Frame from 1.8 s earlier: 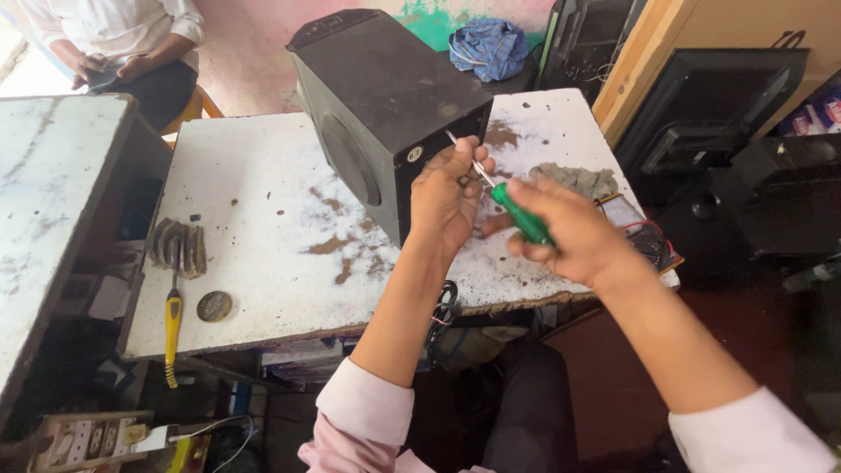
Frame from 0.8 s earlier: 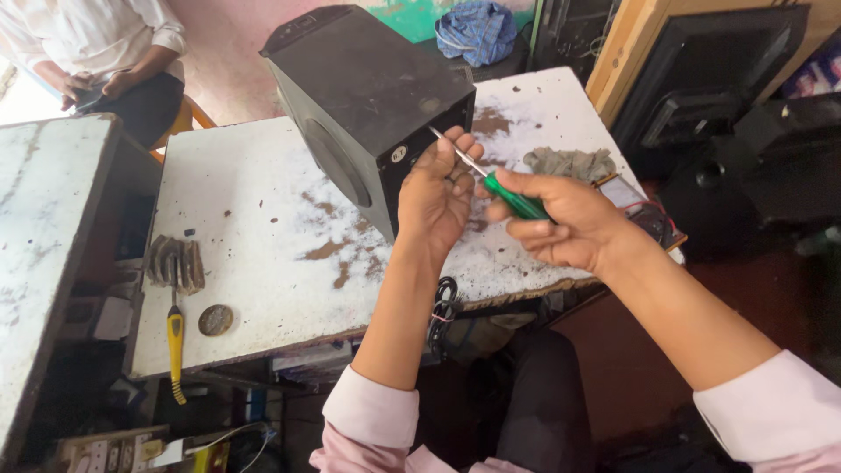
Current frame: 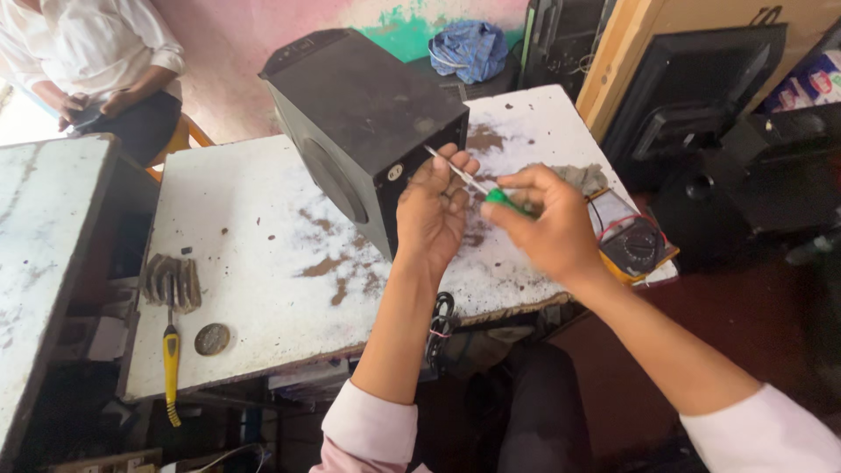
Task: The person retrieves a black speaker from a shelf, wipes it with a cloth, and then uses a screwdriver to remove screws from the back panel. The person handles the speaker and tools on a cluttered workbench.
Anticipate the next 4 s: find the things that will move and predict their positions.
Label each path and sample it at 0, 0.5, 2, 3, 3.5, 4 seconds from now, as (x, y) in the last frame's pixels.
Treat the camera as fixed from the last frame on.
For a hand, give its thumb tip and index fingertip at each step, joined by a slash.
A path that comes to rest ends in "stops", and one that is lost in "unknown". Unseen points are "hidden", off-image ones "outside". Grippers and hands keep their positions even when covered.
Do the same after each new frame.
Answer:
green-handled screwdriver: (494, 197) (490, 202) (491, 208) (488, 214) (497, 207) (559, 194)
left hand: (437, 158)/(452, 147) (435, 158)/(451, 148) (442, 159)/(460, 152) (439, 164)/(461, 149) (424, 143)/(432, 145) (425, 152)/(427, 150)
right hand: (491, 194)/(502, 188) (493, 202)/(493, 203) (505, 225)/(506, 215) (497, 219)/(488, 224) (494, 216)/(511, 202) (556, 203)/(547, 193)

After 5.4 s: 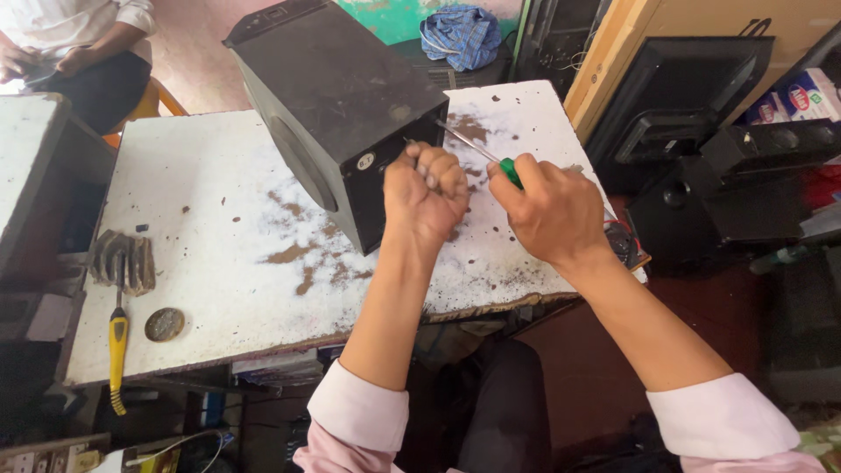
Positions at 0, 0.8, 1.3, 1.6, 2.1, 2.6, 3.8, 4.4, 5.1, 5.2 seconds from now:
green-handled screwdriver: (506, 167) (501, 180) (500, 188) (505, 186) (505, 190) (540, 244) (479, 221) (489, 211) (482, 216) (487, 209)
left hand: (419, 142)/(416, 152) (463, 137)/(471, 136) (462, 143)/(472, 141) (461, 134)/(464, 143) (446, 120)/(453, 126) (457, 218)/(474, 215) (447, 181)/(452, 178) (457, 172)/(462, 177) (451, 176)/(459, 183) (451, 177)/(460, 185)
right hand: (504, 180)/(506, 173) (509, 180)/(517, 170) (506, 187)/(498, 181) (496, 197)/(511, 177) (496, 201)/(508, 187) (544, 250)/(538, 233) (486, 218)/(474, 204) (490, 213)/(488, 204) (483, 215)/(483, 222) (488, 213)/(491, 210)

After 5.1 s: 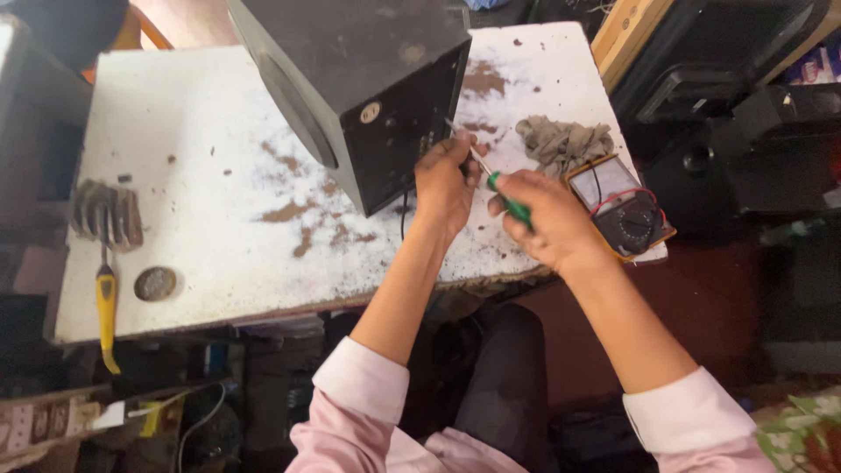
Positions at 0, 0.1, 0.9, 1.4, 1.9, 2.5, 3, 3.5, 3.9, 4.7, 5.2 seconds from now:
green-handled screwdriver: (495, 180) (502, 172) (492, 182) (498, 183) (497, 185) (494, 191) (497, 192) (491, 196) (567, 203) (573, 212) (584, 221)
left hand: (463, 132)/(472, 141) (463, 133)/(472, 143) (456, 135)/(466, 141) (462, 137)/(467, 142) (468, 136)/(470, 149) (463, 142)/(473, 140) (459, 145)/(469, 139) (453, 119)/(453, 124) (444, 122)/(460, 123) (472, 100)/(468, 116) (321, 204)/(328, 194)
right hand: (497, 179)/(496, 186) (503, 177)/(505, 173) (505, 185)/(494, 190) (501, 198)/(504, 189) (502, 198)/(507, 185) (510, 197)/(505, 189) (522, 190)/(499, 201) (492, 191)/(483, 206) (557, 212)/(573, 199) (567, 224)/(572, 214) (580, 230)/(586, 228)

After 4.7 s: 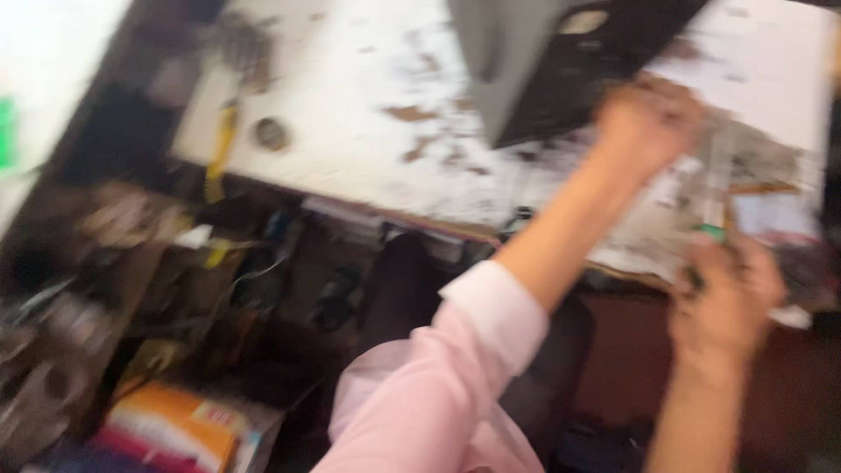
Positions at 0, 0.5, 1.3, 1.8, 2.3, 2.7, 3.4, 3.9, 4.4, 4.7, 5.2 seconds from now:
green-handled screwdriver: (712, 233) (716, 248) (682, 279) (658, 273) (667, 295) (669, 289) (663, 277) (658, 286) (678, 297) (677, 295) (684, 301)
left hand: (655, 62)/(642, 79) (434, 120)/(444, 113) (215, 96)/(213, 93) (274, 110)/(292, 107) (283, 110)/(300, 105) (298, 107)/(297, 101) (373, 116)/(381, 109) (381, 143)/(397, 110) (395, 127)/(415, 98) (412, 133)/(415, 123) (338, 128)/(331, 99)
right hand: (698, 243)/(709, 234) (705, 255)/(714, 256) (687, 283)/(670, 263) (656, 277)/(648, 270) (655, 298)/(655, 292) (653, 293)/(657, 279) (656, 281)/(661, 265) (653, 289)/(658, 275) (672, 301)/(678, 287) (672, 297)/(673, 288) (687, 304)/(680, 291)

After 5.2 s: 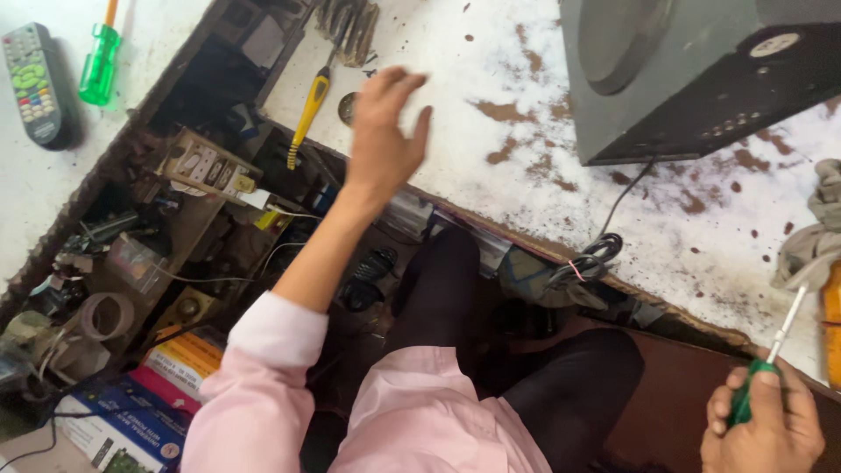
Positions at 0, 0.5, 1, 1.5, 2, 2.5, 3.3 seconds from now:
green-handled screwdriver: (765, 368) (772, 368) (714, 303) (693, 226) (693, 228) (714, 222) (715, 230)
left hand: (422, 114)/(423, 84) (347, 100)/(348, 93) (505, 184)/(496, 188) (688, 194)/(686, 181) (697, 193)/(691, 179) (716, 187)/(704, 184) (659, 224)/(625, 195)
right hand: (769, 371)/(762, 355) (779, 378)/(767, 369) (708, 309)/(721, 288) (689, 233)/(697, 209) (702, 229)/(693, 215) (712, 229)/(717, 219) (742, 240)/(720, 233)

